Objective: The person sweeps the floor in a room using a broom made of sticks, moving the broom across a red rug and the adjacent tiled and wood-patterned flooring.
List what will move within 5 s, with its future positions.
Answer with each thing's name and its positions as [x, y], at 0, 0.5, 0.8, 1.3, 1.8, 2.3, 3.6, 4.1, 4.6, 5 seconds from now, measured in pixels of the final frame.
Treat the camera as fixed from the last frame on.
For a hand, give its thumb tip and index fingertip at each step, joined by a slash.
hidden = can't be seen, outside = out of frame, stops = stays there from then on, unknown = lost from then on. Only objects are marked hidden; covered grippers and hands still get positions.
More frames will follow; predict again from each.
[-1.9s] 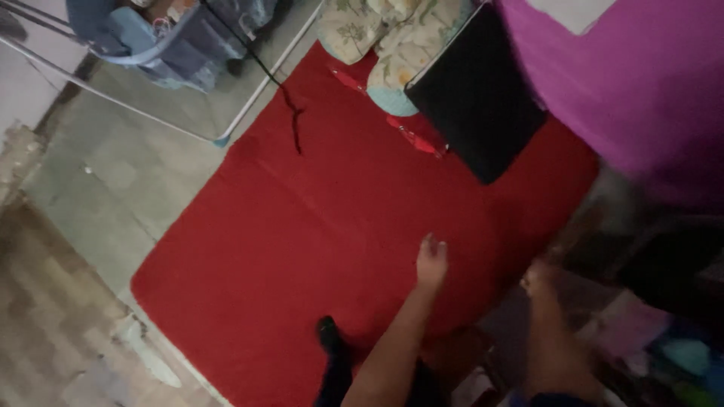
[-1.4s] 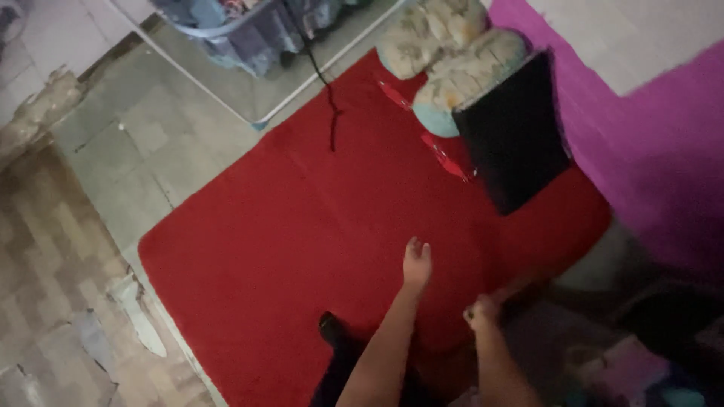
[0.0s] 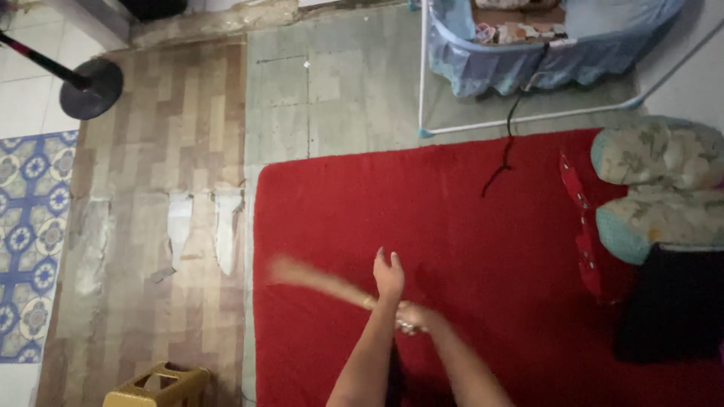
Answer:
stick broom: [339, 289] [697, 150] [663, 230] [668, 224] [641, 208] [647, 189] [535, 183] [562, 152] [561, 134] [580, 122]
left hand: [393, 253]/[380, 247] [470, 229]/[458, 225] [585, 245]/[569, 240] [597, 257]/[586, 251] [586, 259]/[572, 256] [601, 252]/[586, 251] [506, 212]/[498, 213] [474, 183]/[466, 186] [485, 165]/[476, 170] [519, 158]/[511, 162]
right hand: [388, 309]/[389, 319] [671, 213]/[700, 204] [661, 301]/[673, 298] [649, 277]/[652, 274] [639, 261]/[648, 253] [653, 254]/[652, 244] [539, 206]/[544, 215] [550, 173]/[553, 183] [588, 155]/[598, 164] [584, 136]/[590, 150]

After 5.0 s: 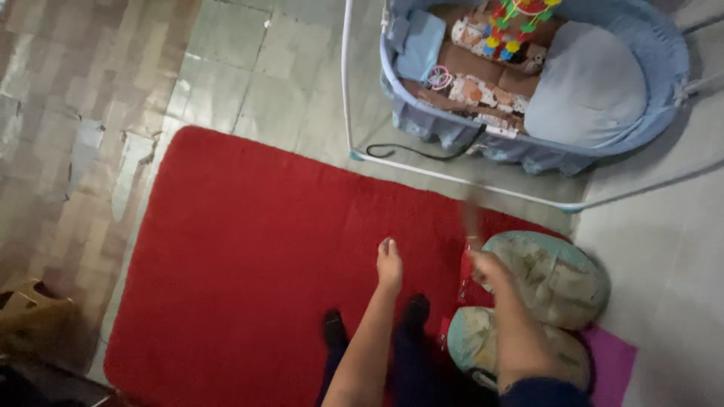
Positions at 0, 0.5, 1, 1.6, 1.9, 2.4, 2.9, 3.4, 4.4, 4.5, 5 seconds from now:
stick broom: [472, 226] [565, 240] [567, 250] [567, 232] [452, 217] [492, 217] [498, 226] [570, 228] [361, 210] [388, 204] [342, 225]
left hand: [391, 242]/[390, 238] [393, 236]/[390, 233] [418, 227]/[414, 226] [421, 230]/[417, 227] [426, 232]/[423, 230] [435, 231]/[430, 230] [432, 230]/[429, 228] [423, 234]/[420, 233] [397, 234]/[383, 231] [380, 234]/[366, 231] [356, 246]/[345, 244]
right hand: [467, 243]/[468, 258] [531, 250]/[532, 257] [542, 253]/[538, 256] [541, 253]/[544, 267] [488, 245]/[496, 259] [506, 235]/[508, 249] [502, 240]/[508, 258] [542, 247]/[542, 259] [413, 239]/[413, 245] [412, 236]/[412, 238] [392, 258]/[387, 256]

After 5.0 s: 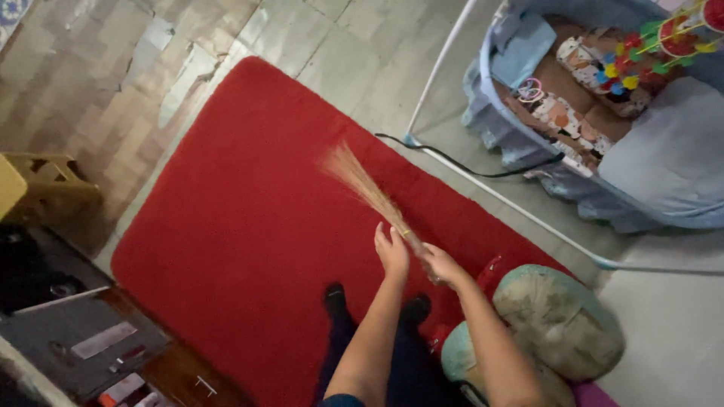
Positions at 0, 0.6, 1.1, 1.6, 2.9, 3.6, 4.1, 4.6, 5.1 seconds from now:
stick broom: [382, 205] [304, 198] [344, 217] [389, 227] [408, 261] [347, 206] [272, 250] [285, 123] [299, 83]
left hand: [393, 230]/[380, 224] [328, 228]/[318, 225] [294, 232]/[286, 231] [276, 237]/[269, 238] [249, 240]/[248, 242] [250, 235]/[251, 236] [235, 228]/[230, 234] [252, 229]/[253, 232] [236, 252]/[239, 252]
right hand: [421, 253]/[415, 250] [356, 251]/[351, 247] [336, 248]/[338, 256] [355, 243]/[357, 250] [375, 270]/[375, 275] [326, 224]/[327, 233] [282, 260]/[286, 258] [324, 143]/[334, 136] [314, 128]/[330, 124]

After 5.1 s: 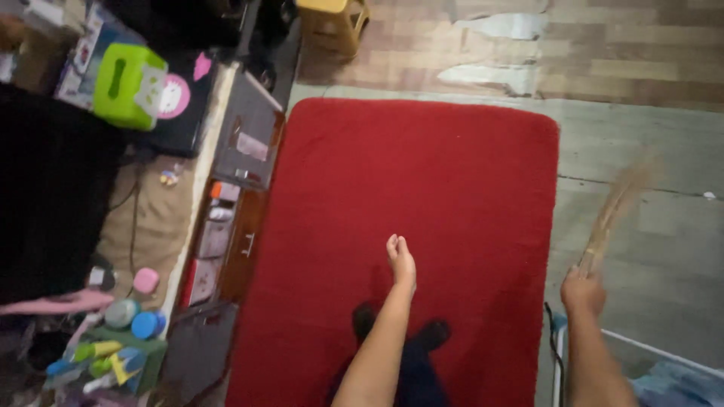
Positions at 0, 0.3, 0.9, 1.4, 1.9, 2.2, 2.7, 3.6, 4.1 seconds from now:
stick broom: [605, 226] [366, 283] [393, 182] [385, 184] [311, 245] [373, 162] [327, 194] [354, 84] [347, 164]
left hand: [399, 238]/[394, 234] [381, 236]/[378, 234] [327, 242]/[323, 242] [325, 235]/[324, 234] [321, 228]/[317, 227] [303, 224]/[302, 224] [287, 218]/[286, 217] [307, 191]/[307, 194] [287, 176]/[288, 179]
right hand: [566, 261]/[572, 268] [409, 310]/[399, 296] [419, 215]/[434, 210] [390, 206]/[406, 205] [339, 269]/[350, 267] [395, 196]/[405, 194] [348, 216]/[363, 216] [361, 118]/[373, 110] [375, 164]/[385, 162]

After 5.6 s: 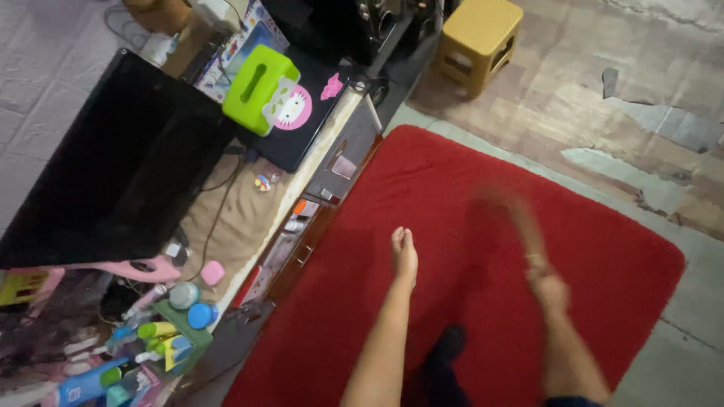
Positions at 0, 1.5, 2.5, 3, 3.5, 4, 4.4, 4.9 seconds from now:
stick broom: [527, 232] [688, 257] [431, 228] [503, 158] [426, 214] [420, 209] [515, 168] [463, 164]
left hand: [404, 231]/[401, 227] [445, 218]/[441, 215] [419, 182]/[418, 183] [411, 182]/[410, 182] [413, 179]/[413, 180] [410, 175]/[411, 179] [398, 179]/[400, 182] [404, 165]/[405, 168]
right hand: [520, 269]/[532, 271] [663, 281]/[673, 300] [449, 251]/[452, 239] [501, 188]/[515, 187] [437, 218]/[444, 222] [436, 221]/[440, 215] [508, 196]/[522, 198] [466, 192]/[474, 201]

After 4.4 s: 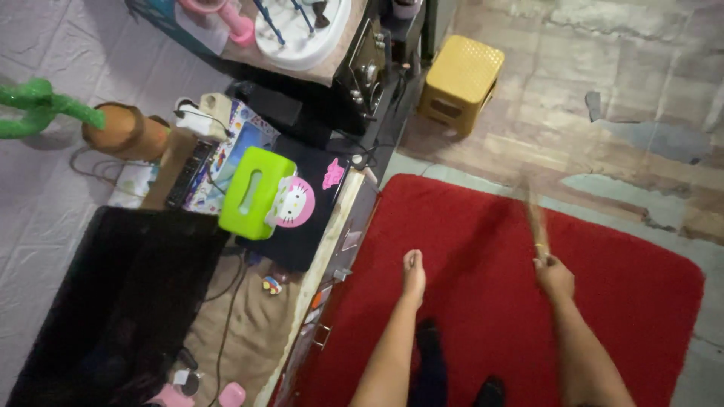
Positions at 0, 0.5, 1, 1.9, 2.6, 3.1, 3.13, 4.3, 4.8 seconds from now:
stick broom: [536, 223] [478, 220] [442, 203] [675, 229] [722, 226] [709, 245] outside [590, 217] [606, 305]
left hand: [416, 250]/[416, 248] [421, 235]/[420, 234] [434, 213]/[431, 213] [480, 191]/[474, 192] [536, 172]/[527, 174] [571, 170]/[559, 172] [572, 171]/[559, 173] [595, 205]/[584, 203] [587, 204]/[577, 201]
right hand: [535, 255]/[548, 253] [489, 252]/[496, 257] [464, 227]/[473, 223] [643, 245]/[665, 251] [706, 251]/[718, 254] [712, 269]/[717, 289] [719, 268]/outside [563, 244]/[567, 238] [582, 291]/[578, 295]

